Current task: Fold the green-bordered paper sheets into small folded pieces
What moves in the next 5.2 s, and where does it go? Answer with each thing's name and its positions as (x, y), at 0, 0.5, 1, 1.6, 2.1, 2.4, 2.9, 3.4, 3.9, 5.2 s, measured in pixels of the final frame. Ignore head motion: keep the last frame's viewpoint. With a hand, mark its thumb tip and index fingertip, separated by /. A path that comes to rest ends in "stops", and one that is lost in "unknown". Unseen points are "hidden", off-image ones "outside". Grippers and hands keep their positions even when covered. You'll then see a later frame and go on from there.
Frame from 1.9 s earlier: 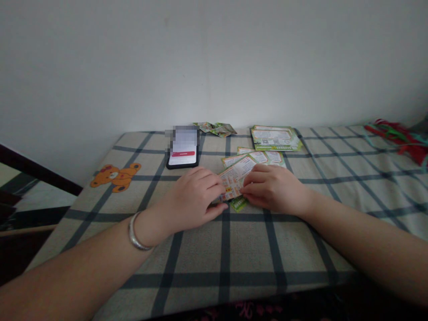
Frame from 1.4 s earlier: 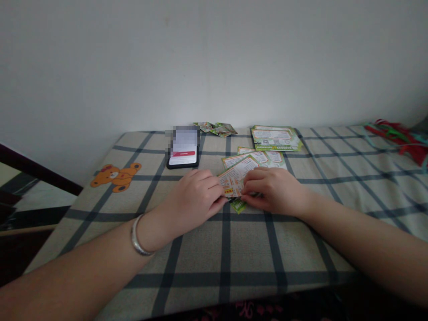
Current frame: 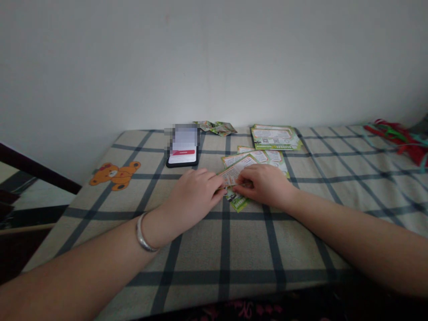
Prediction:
left hand: (223, 191)/(217, 191) (221, 192)/(224, 192) (221, 195)/(226, 196) (220, 195)/(223, 197) (215, 196)/(216, 200) (215, 196)/(213, 200) (210, 198)/(210, 204) (218, 194)/(211, 198) (220, 195)/(222, 184) (225, 192)/(229, 184)
right hand: (234, 188)/(245, 186) (234, 188)/(245, 185) (237, 191)/(235, 191) (240, 194)/(236, 194) (246, 196)/(241, 196) (253, 194)/(249, 197) (263, 188)/(256, 195) (266, 188)/(258, 194) (248, 190)/(243, 182) (241, 188)/(242, 180)

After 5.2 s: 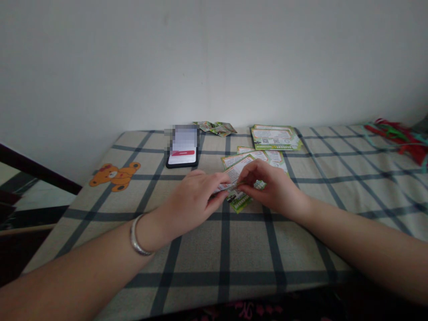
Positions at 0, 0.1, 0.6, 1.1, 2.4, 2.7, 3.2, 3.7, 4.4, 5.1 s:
left hand: (224, 192)/(228, 184) (225, 191)/(227, 185) (223, 186)/(226, 182) (223, 189)/(230, 191) (223, 191)/(224, 192) (222, 189)/(224, 190) (228, 190)/(225, 187) (221, 182)/(218, 190) (225, 188)/(226, 187) (226, 189)/(227, 191)
right hand: (241, 188)/(242, 181) (240, 187)/(243, 180) (243, 182)/(241, 179) (241, 184)/(240, 183) (239, 186)/(238, 187) (239, 184)/(242, 181) (239, 185)/(238, 186) (244, 181)/(242, 182) (240, 187)/(235, 187) (236, 190)/(236, 191)

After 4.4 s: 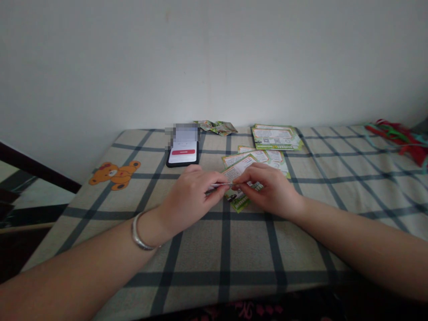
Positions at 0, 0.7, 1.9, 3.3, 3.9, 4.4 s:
green-bordered printed paper sheet: (227, 185) (232, 187) (233, 192) (229, 182) (229, 176) (230, 177)
left hand: (226, 187)/(227, 186) (227, 188)/(228, 190) (227, 189)/(227, 194) (227, 183)/(228, 183) (223, 188)/(231, 165) (226, 182)/(227, 179)
right hand: (241, 186)/(236, 186) (238, 189)/(238, 190) (240, 193)/(239, 193) (238, 180)/(236, 184) (242, 168)/(243, 169) (240, 182)/(232, 178)

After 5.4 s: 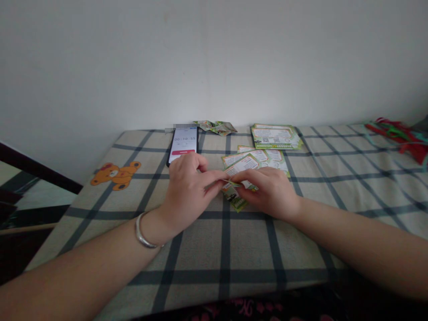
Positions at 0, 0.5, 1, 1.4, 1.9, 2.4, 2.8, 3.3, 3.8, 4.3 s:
left hand: (221, 178)/(225, 174) (226, 181)/(227, 178) (221, 180)/(222, 171) (223, 182)/(225, 177) (226, 186)/(228, 185) (228, 190)/(230, 188) (226, 188)/(229, 185) (226, 188)/(228, 187) (224, 185)/(222, 187) (224, 184)/(221, 189)
right hand: (238, 186)/(233, 182) (237, 181)/(237, 182) (242, 175)/(240, 173) (239, 178)/(236, 174) (239, 179)/(236, 180) (237, 185)/(235, 185) (235, 185)/(234, 188) (235, 185)/(237, 185) (237, 185)/(236, 183) (237, 185)/(234, 182)

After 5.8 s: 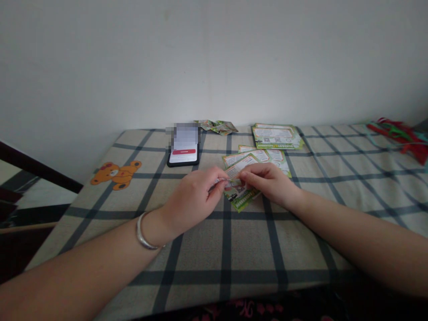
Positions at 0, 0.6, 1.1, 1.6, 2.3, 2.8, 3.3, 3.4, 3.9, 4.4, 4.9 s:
green-bordered printed paper sheet: (232, 182) (231, 187) (231, 188) (233, 191) (231, 187) (230, 187) (228, 176) (227, 175) (227, 175) stops
left hand: (223, 182)/(226, 182) (223, 185)/(229, 188) (227, 188)/(227, 188) (228, 189)/(228, 191) (222, 185)/(226, 185) (225, 184)/(225, 185) (219, 175)/(222, 166) (218, 173)/(222, 164) (228, 184)/(232, 163) (226, 185)/(231, 163) (231, 187)/(230, 163)
right hand: (238, 177)/(236, 188) (233, 190)/(237, 190) (235, 189)/(238, 193) (239, 192)/(239, 192) (243, 188)/(238, 188) (240, 186)/(240, 189) (245, 176)/(246, 177) (243, 175)/(245, 175) (244, 167)/(250, 168) (239, 172)/(242, 167) (235, 184)/(231, 163)

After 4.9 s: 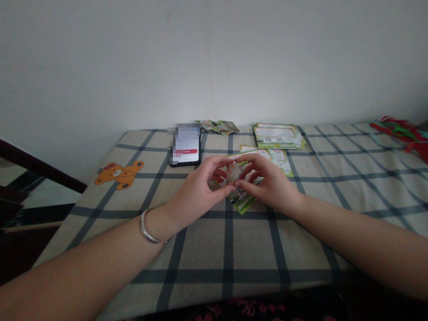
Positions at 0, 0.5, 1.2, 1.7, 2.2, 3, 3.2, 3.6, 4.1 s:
green-bordered printed paper sheet: (233, 174) (233, 175) (233, 180) (232, 183) (230, 185) stops
left hand: (233, 187)/(232, 163) (231, 185)/(231, 163) (226, 184)/(233, 167) (225, 189)/(230, 174) (225, 191)/(231, 179) (225, 190)/(229, 183) (225, 190)/(228, 185) (222, 192)/(226, 186) (217, 192)/(222, 191)
right hand: (237, 184)/(233, 163) (242, 181)/(231, 163) (245, 176)/(232, 167) (244, 179)/(230, 174) (245, 182)/(231, 180) (242, 190)/(232, 184) (242, 191)/(232, 185) (246, 194)/(235, 191) (240, 191)/(228, 178)

